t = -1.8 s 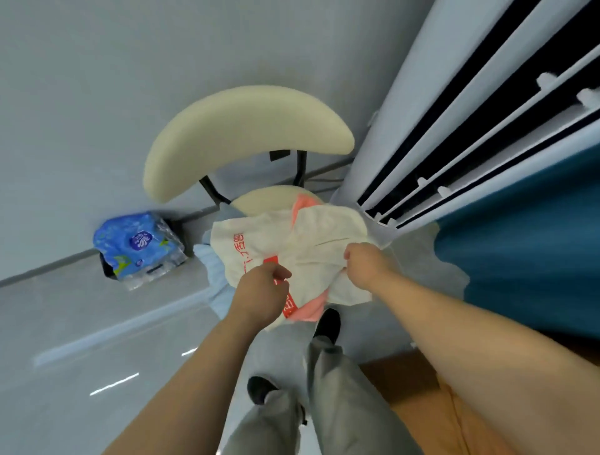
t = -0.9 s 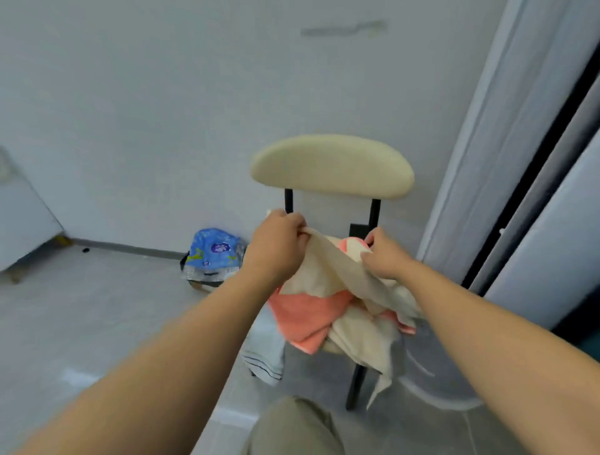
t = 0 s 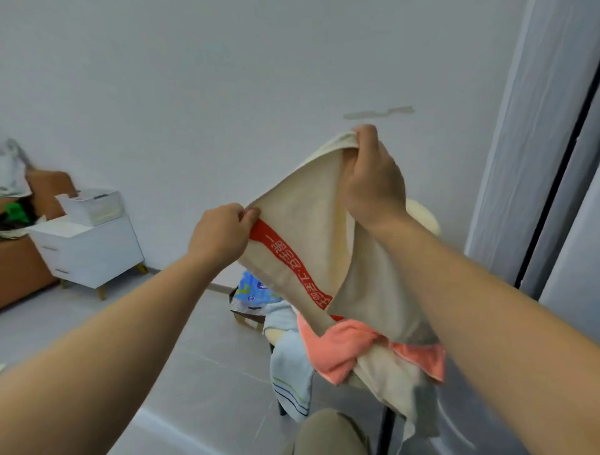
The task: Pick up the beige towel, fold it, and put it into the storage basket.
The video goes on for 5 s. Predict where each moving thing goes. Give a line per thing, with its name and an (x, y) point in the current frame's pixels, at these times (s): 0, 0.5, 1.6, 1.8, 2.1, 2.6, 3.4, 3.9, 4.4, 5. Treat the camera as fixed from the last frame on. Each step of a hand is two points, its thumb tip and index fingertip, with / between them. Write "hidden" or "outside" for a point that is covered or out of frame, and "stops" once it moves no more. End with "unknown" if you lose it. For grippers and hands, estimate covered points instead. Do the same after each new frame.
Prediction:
beige towel with red print: (337, 253) (199, 356) (178, 412) (182, 405) (181, 398) (189, 406) (188, 402) (179, 397) (179, 389) (162, 417)
left hand: (255, 205)/(245, 226) (152, 330)/(168, 322) (96, 415)/(123, 403) (102, 409)/(127, 400) (121, 392)/(123, 398) (109, 404)/(121, 400) (118, 402)/(122, 400) (121, 384)/(122, 387) (118, 371)/(119, 373) (178, 377)/(164, 375)
right hand: (358, 149)/(353, 136) (217, 209)/(209, 214) (242, 360)/(227, 366) (238, 360)/(230, 361) (244, 360)/(235, 361) (244, 363)/(240, 367) (251, 356)/(240, 362) (232, 376)/(230, 371) (236, 357)/(235, 363) (181, 377)/(182, 364)

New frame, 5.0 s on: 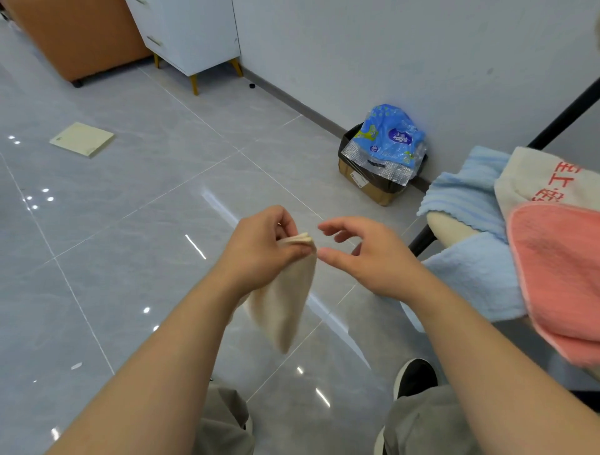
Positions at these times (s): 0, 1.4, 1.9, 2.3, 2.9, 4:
beige towel with red print: (284, 296) (303, 273) (298, 281) (298, 278) (303, 291) (323, 285)
left hand: (311, 247)/(291, 237) (214, 277)/(227, 280) (212, 265)/(194, 284) (212, 260)/(193, 266) (218, 270)/(215, 276) (282, 272)/(301, 269)
right hand: (317, 250)/(317, 227) (373, 220)/(365, 218) (390, 220)/(386, 220) (388, 234)/(390, 238) (389, 229)/(393, 254) (347, 239)/(343, 236)

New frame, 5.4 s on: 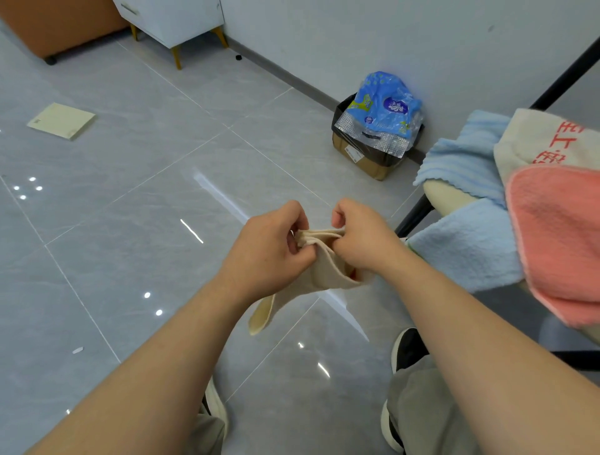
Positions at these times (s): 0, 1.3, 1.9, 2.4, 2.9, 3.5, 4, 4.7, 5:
beige towel with red print: (317, 274) (308, 279) (317, 281) (328, 286) (322, 273) (321, 279) (303, 258) (307, 260) (299, 257)
left hand: (308, 246)/(303, 234) (298, 262)/(294, 249) (307, 261)/(313, 240) (306, 263)/(322, 250) (304, 255)/(319, 252) (292, 245)/(304, 226) (255, 231)/(266, 235) (270, 244)/(275, 234) (273, 220)/(273, 211)
right hand: (341, 240)/(334, 227) (358, 239)/(358, 247) (367, 233)/(364, 237) (364, 226)/(359, 230) (378, 221)/(382, 222) (381, 219)/(362, 214) (336, 242)/(333, 230) (348, 234)/(342, 223) (347, 233)/(339, 226)

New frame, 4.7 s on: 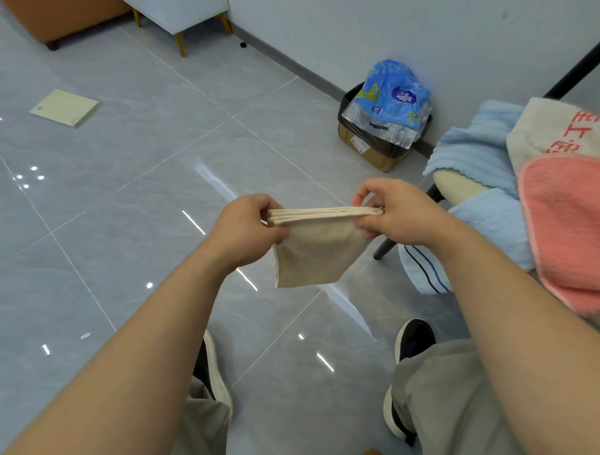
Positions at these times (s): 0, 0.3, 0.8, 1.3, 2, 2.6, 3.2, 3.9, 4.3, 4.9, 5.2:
beige towel with red print: (317, 247) (309, 244) (303, 258) (311, 258) (349, 219) (363, 211) (365, 216) (352, 216) (340, 201) (337, 228) (337, 232)
left hand: (280, 231)/(285, 221) (284, 207)/(284, 198) (297, 210)/(290, 191) (313, 238)/(303, 209) (287, 256)/(290, 251) (262, 240)/(285, 226) (259, 244)/(280, 243) (257, 238)/(268, 225) (244, 180)/(243, 183) (235, 199)/(218, 189) (232, 200)/(257, 199)
right hand: (358, 222)/(353, 211) (357, 221)/(350, 214) (326, 223)/(339, 229) (325, 198)/(333, 207) (393, 143)/(392, 154) (453, 146)/(449, 151) (450, 163)/(449, 158) (449, 169)/(449, 159) (459, 147)/(456, 144) (433, 162)/(430, 163) (427, 166)/(427, 172)

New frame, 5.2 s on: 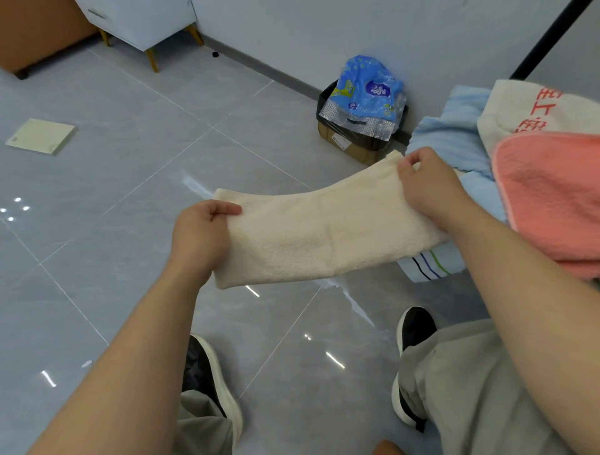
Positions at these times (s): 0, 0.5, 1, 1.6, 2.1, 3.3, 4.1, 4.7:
beige towel with red print: (323, 232) (323, 241) (312, 251) (314, 265) (323, 270) (309, 268) (318, 266) (313, 255)
left hand: (216, 212)/(240, 209) (257, 223)/(241, 193) (281, 250)/(259, 200) (306, 255)/(300, 192) (302, 250)/(291, 194) (291, 250)/(290, 248) (313, 213)/(307, 224) (284, 190)/(287, 218)
right hand: (403, 157)/(404, 163) (382, 174)/(381, 154) (337, 200)/(326, 191) (313, 225)/(303, 209) (299, 230)/(309, 209) (324, 245)/(312, 223) (313, 210)/(336, 229) (329, 188)/(368, 213)

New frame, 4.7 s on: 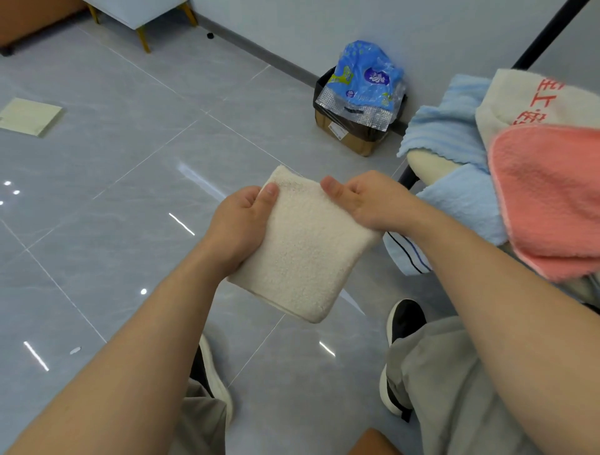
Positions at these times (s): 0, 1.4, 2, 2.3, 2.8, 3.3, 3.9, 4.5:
beige towel with red print: (302, 246) (251, 232) outside outside outside outside outside outside
left hand: (273, 179)/(276, 208) (219, 169)/(214, 193) outside outside outside outside outside outside
right hand: (319, 177)/(359, 204) (277, 224)/(252, 251) outside outside outside outside outside outside

